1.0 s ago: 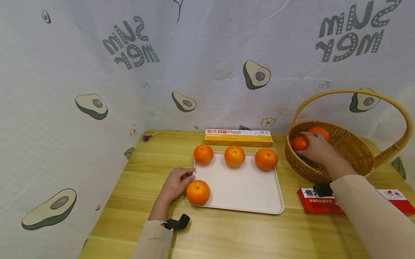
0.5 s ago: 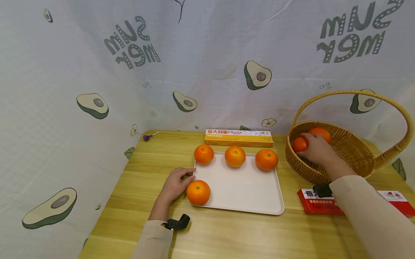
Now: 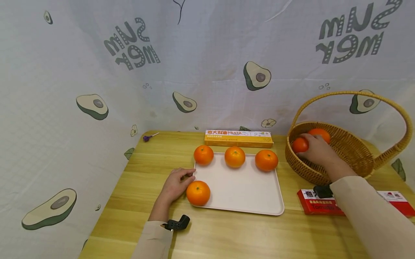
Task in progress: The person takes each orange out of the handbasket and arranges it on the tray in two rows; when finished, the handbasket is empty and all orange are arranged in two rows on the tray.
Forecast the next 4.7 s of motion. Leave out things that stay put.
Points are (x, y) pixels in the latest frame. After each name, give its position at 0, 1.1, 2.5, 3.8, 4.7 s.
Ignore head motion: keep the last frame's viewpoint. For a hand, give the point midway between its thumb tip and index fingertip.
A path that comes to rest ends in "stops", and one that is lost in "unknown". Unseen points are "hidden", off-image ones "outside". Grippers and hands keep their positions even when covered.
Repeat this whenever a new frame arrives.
orange: (301, 145) (282, 150) (232, 186) (234, 196) (234, 197)
right hand: (310, 145) (289, 150) (237, 186) (237, 196) (266, 171)

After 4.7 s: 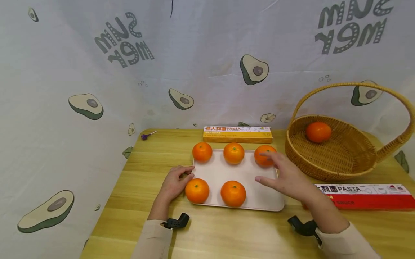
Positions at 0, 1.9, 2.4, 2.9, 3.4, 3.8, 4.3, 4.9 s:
orange: (318, 132) (317, 132) (317, 132) (317, 132) (319, 129) (321, 126) (317, 134) (298, 160)
right hand: (265, 167) (332, 124) stops

